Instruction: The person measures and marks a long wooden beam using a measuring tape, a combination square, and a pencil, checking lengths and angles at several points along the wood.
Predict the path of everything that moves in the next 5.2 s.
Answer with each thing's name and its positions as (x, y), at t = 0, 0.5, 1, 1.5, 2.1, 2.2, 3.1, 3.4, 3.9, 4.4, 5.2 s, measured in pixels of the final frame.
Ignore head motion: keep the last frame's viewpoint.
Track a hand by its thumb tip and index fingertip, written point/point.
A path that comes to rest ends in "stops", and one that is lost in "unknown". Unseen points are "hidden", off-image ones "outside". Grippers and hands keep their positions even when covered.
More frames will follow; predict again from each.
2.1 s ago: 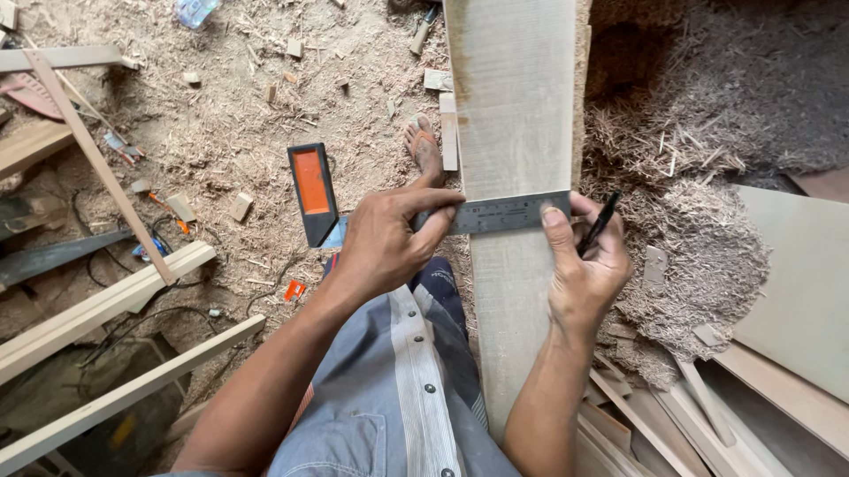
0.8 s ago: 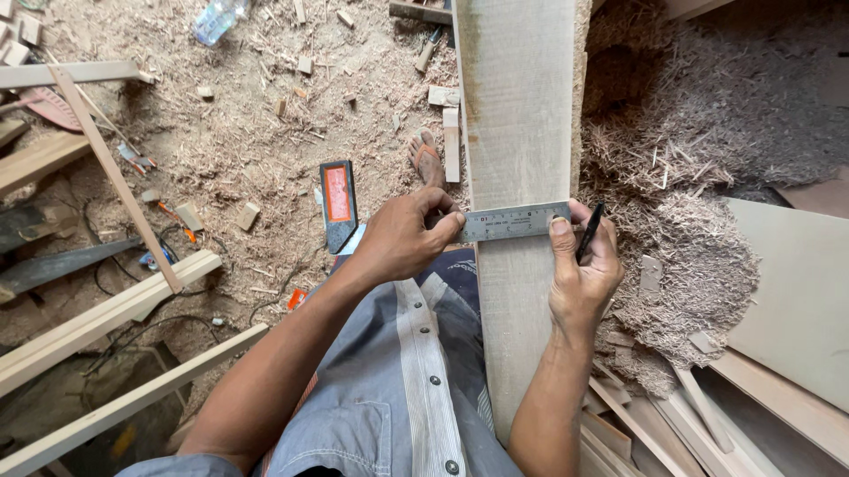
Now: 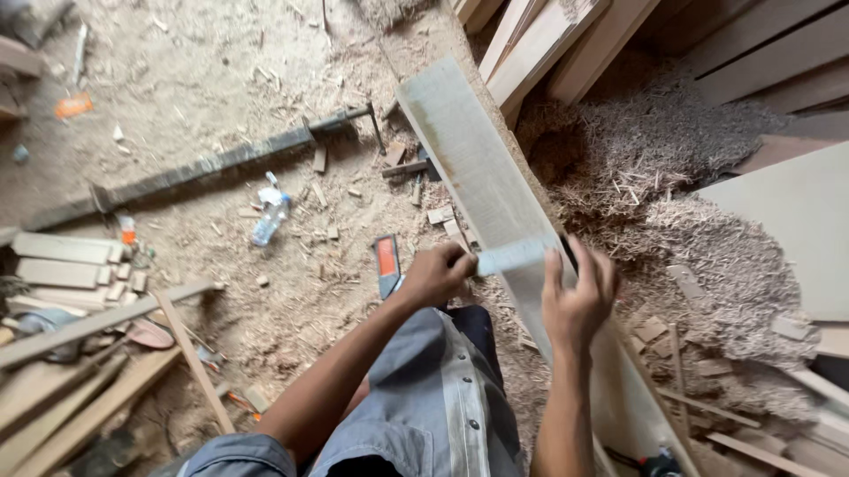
steel try square with orange and black handle: (475, 265) (461, 239) (442, 106) (446, 101) (444, 106) (445, 106) (448, 103) (447, 102) (450, 104) (449, 102) (446, 97)
black pencil: (569, 253) (521, 295) (468, 177) (466, 178) (456, 198) (455, 198) (458, 190) (468, 188) (524, 201) stops
left hand: (471, 260)/(468, 268) (466, 231)/(455, 231) (447, 111)/(443, 111) (447, 111)/(456, 113) (448, 106)/(453, 109) (449, 103)/(455, 107) (453, 103)/(456, 107) (449, 103)/(453, 106) (459, 103)/(459, 104) stops
right hand: (551, 255)/(570, 244) (521, 292)/(537, 279) (477, 175)/(497, 170) (472, 172)/(492, 165) (465, 180)/(483, 175) (464, 181)/(483, 175) (467, 172)/(485, 169) (472, 178)/(484, 174) (515, 174)/(511, 172) (505, 173)/(504, 172) (504, 168)/(503, 169)

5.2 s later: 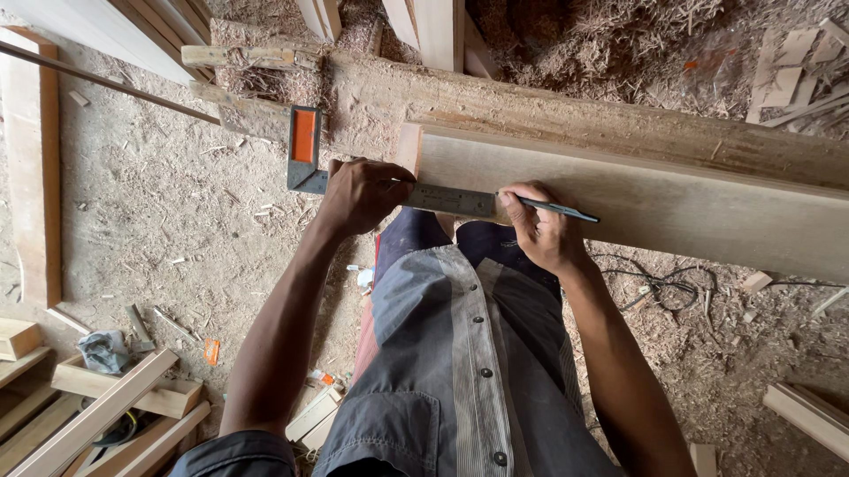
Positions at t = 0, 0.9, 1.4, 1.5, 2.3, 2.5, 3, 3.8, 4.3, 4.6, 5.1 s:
black pencil: (550, 207) (550, 201) (549, 202) (549, 202) (549, 204) (552, 196) (549, 200) (584, 189) (564, 197) (500, 197) (486, 184)
right hand: (506, 198)/(506, 193) (504, 195)/(501, 188) (505, 196)/(500, 188) (505, 196)/(500, 188) (506, 196)/(501, 189) (506, 195)/(500, 188) (505, 196)/(501, 188) (536, 183)/(526, 179) (523, 184)/(514, 178) (463, 187)/(459, 181) (446, 181)/(444, 175)

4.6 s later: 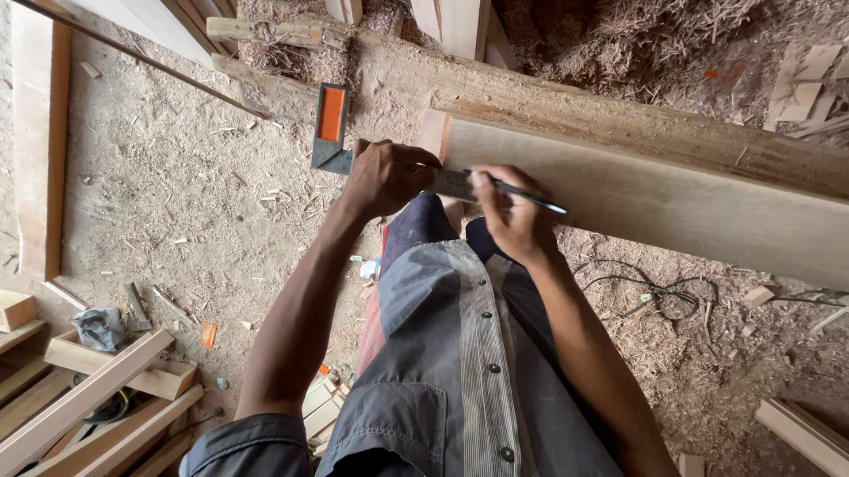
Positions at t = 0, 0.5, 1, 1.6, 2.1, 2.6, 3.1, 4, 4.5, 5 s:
steel try square with orange and black handle: (422, 178) (419, 179) (418, 179) (419, 178) (419, 179) (420, 181) (284, 211) (349, 303) (350, 291) (346, 299)
black pencil: (516, 191) (503, 177) (501, 174) (515, 176) (511, 179) (531, 186) (398, 286) (400, 226) (383, 218) (397, 215)
left hand: (431, 172)/(434, 167) (429, 175)/(434, 172) (429, 176)/(434, 172) (429, 175)/(435, 172) (431, 175)/(436, 175) (428, 177)/(433, 172) (263, 216)/(288, 217) (373, 290)/(353, 269) (393, 270)/(368, 226) (389, 277)/(369, 230)
right hand: (480, 179)/(475, 172) (463, 172)/(460, 166) (462, 173)/(460, 172) (469, 173)/(467, 170) (469, 175)/(466, 170) (493, 172)/(483, 166) (388, 296)/(394, 265) (384, 244)/(385, 227) (392, 245)/(380, 230) (376, 205)/(384, 214)

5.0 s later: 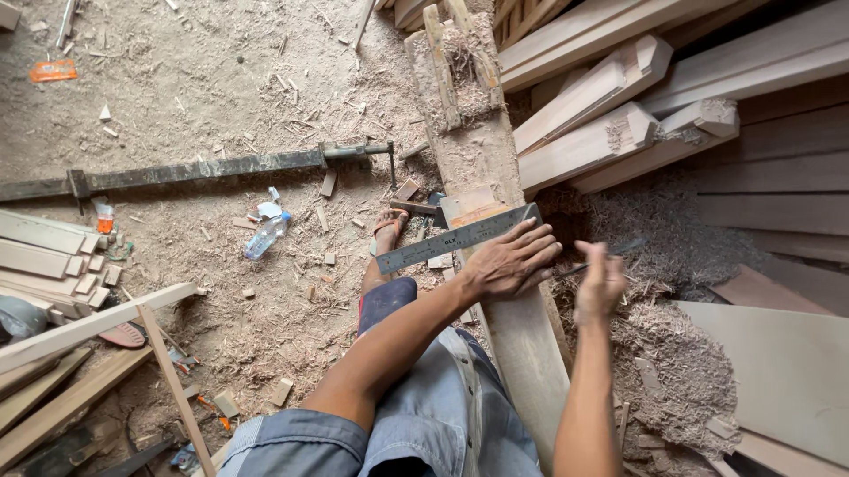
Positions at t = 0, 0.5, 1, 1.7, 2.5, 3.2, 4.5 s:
steel try square with orange and black handle: (464, 237) (461, 245) (464, 244) (466, 246) (469, 240) (470, 232) (481, 255)
black pencil: (597, 261) (515, 212) (540, 234) (575, 264) (573, 257) (518, 203) (590, 269)
left hand: (550, 275)/(559, 240) (508, 226)/(527, 222) (534, 274)/(555, 249) (548, 281)/(566, 254) (550, 278)/(565, 250) (505, 213)/(535, 219) (563, 308)/(583, 268)
right hand: (602, 245)/(581, 248) (502, 211)/(511, 238) (496, 213)/(482, 225) (545, 270)/(549, 252) (556, 260)/(551, 250) (501, 203)/(508, 209) (560, 283)/(562, 273)

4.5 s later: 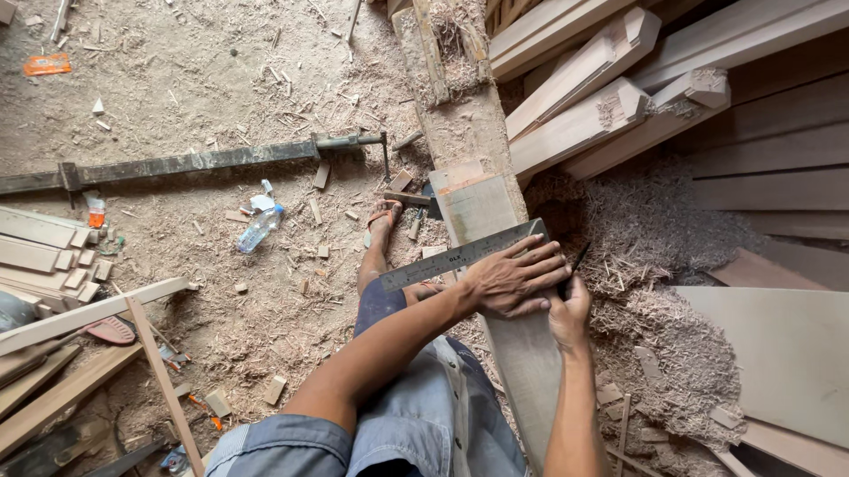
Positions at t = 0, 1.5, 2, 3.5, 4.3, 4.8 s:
black pencil: (576, 266) (504, 233) (631, 254) (575, 265) (582, 269) (668, 259)
left hand: (550, 304)/(568, 265) (536, 257)/(563, 248) (553, 297)/(571, 258) (552, 296)/(569, 260) (544, 290)/(573, 267) (543, 287)/(566, 267)
right hand: (547, 280)/(548, 271) (477, 235)/(476, 242) (607, 241)/(587, 249) (550, 280)/(554, 262) (550, 281)/(560, 259) (634, 252)/(614, 254)

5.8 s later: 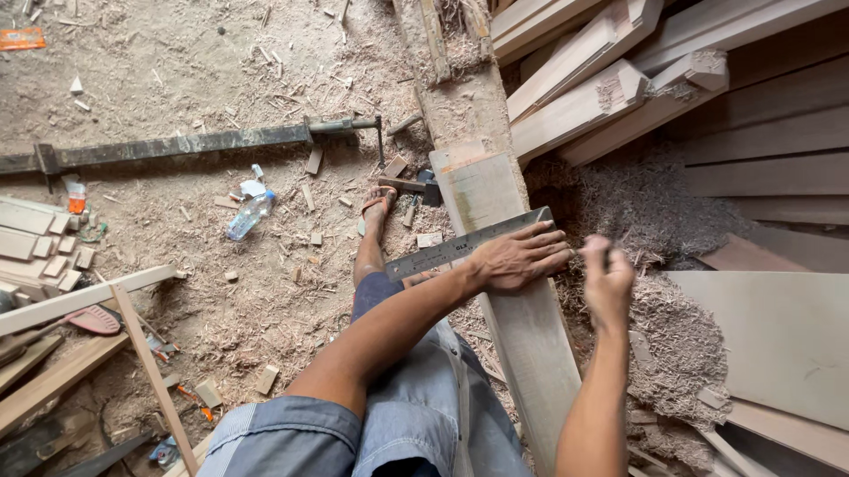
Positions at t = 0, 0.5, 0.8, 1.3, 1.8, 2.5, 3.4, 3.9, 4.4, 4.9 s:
steel try square with orange and black handle: (472, 241) (475, 237) (473, 237) (474, 239) (472, 237) (474, 224) outside outside outside outside
black pencil: (549, 232) (578, 249) (576, 248) (589, 222) (550, 209) (523, 198) hidden hidden hidden hidden
left hand: (545, 271)/(572, 248) (557, 279)/(570, 241) (555, 280)/(570, 241) (551, 278)/(568, 250) (541, 277)/(554, 257) (526, 249)/(546, 228) outside outside outside outside
right hand: (598, 244)/(586, 245) (550, 262)/(557, 245) (548, 263)/(556, 245) (564, 218)/(554, 224) (518, 215)/(515, 231) (514, 199)/(506, 211) outside outside outside outside

